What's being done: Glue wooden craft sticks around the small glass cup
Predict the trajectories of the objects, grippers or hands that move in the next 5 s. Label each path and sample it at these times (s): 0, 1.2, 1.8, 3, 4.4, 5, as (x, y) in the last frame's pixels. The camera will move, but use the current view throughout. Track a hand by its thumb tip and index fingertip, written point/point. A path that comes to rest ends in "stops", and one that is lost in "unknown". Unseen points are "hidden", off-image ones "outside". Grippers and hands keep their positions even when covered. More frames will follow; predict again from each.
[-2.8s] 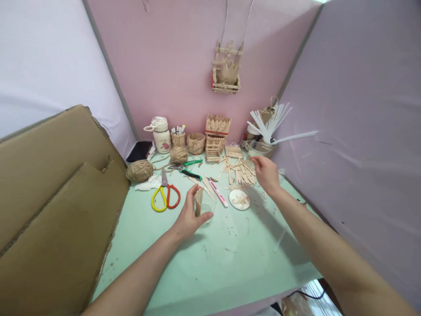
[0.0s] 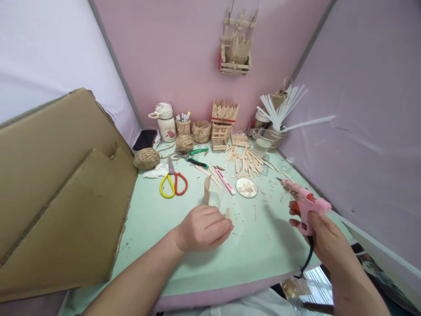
wooden craft stick: (228, 215) (236, 210) (231, 211) stops
pink hot glue gun: (307, 202) (281, 219) (271, 220) (263, 221) stops
left hand: (230, 225)/(231, 227) (227, 224)/(230, 225) (219, 221)/(223, 224) (221, 227)/(222, 231) stops
right hand: (302, 208)/(286, 207) (282, 223)/(264, 231) (276, 221)/(261, 232) (267, 221)/(261, 237) stops

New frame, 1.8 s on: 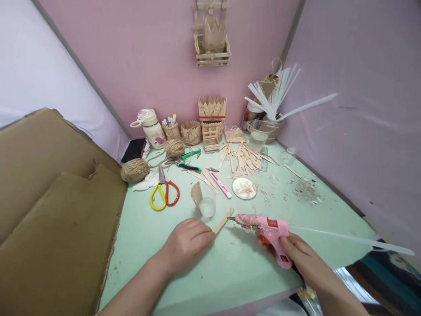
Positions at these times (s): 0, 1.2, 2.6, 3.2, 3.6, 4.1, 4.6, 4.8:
pink hot glue gun: (268, 230) (263, 230) (263, 230) (263, 230) (264, 228) (264, 226) (264, 223) (264, 223)
right hand: (275, 229)/(262, 240) (266, 230)/(262, 246) (265, 231)/(262, 249) (264, 231)/(263, 249) (264, 230)/(265, 249) (265, 228)/(265, 246) (265, 224)/(266, 243) (264, 223)/(266, 242)

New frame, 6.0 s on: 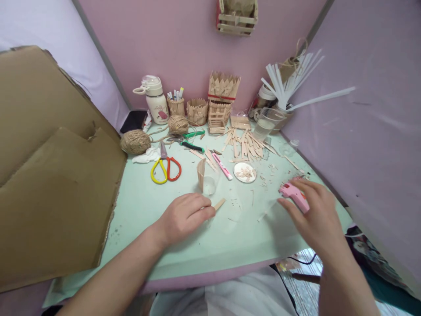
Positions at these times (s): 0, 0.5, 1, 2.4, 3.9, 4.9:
small clear cup partly covered with craft sticks: (209, 178) (209, 178) (207, 178) (206, 190) stops
wooden craft stick: (218, 206) (206, 202) (205, 197) (210, 206) (206, 203) (205, 201)
left hand: (208, 212)/(214, 213) (202, 212)/(211, 207) (200, 194)/(197, 161) (212, 211)/(209, 177) (209, 210)/(209, 173) (208, 207)/(209, 173)
right hand: (277, 198)/(283, 186) (215, 207)/(206, 201) (216, 192)/(210, 192) (220, 207)/(211, 209) (216, 201)/(207, 201) (214, 197)/(206, 196)

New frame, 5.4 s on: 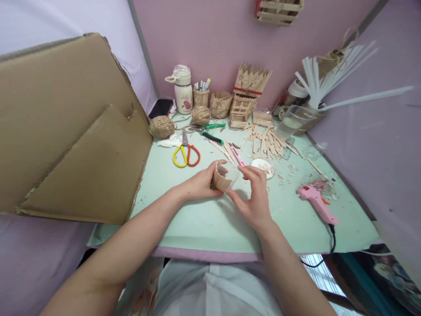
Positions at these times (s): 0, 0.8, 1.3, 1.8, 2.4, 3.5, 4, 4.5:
right hand: (229, 187)/(237, 166) (225, 188)/(233, 165) (225, 189)/(234, 162) (232, 182)/(228, 176) (232, 183)/(229, 177) (236, 184)/(231, 179) (235, 182)/(230, 181) (236, 183)/(232, 175)

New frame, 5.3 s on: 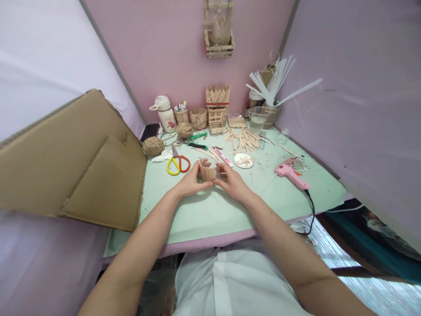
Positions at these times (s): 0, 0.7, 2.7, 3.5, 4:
small clear cup partly covered with craft sticks: (209, 170) (207, 169) (206, 180) stops
wooden craft stick: (214, 174) (212, 173) (205, 184) stops
left hand: (214, 183)/(209, 160) (212, 178)/(207, 159) (205, 189)/(207, 163) (192, 167)/(202, 156) (175, 153)/(176, 152)
right hand: (213, 180)/(213, 165) (211, 182)/(212, 168) (228, 149)/(228, 145) (226, 147)/(230, 143) (255, 154)/(251, 158)

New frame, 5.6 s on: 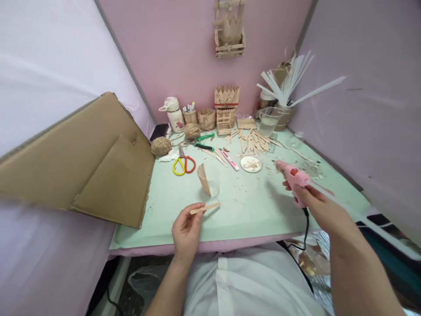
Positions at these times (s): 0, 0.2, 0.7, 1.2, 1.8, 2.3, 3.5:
pink hot glue gun: (295, 178) (270, 196) (245, 209) stops
right hand: (292, 183)/(285, 186) (270, 200)/(259, 201) (248, 209)/(238, 221) (247, 209)/(239, 222) (245, 209)/(241, 224) (246, 210)/(243, 225) (248, 209)/(246, 224)

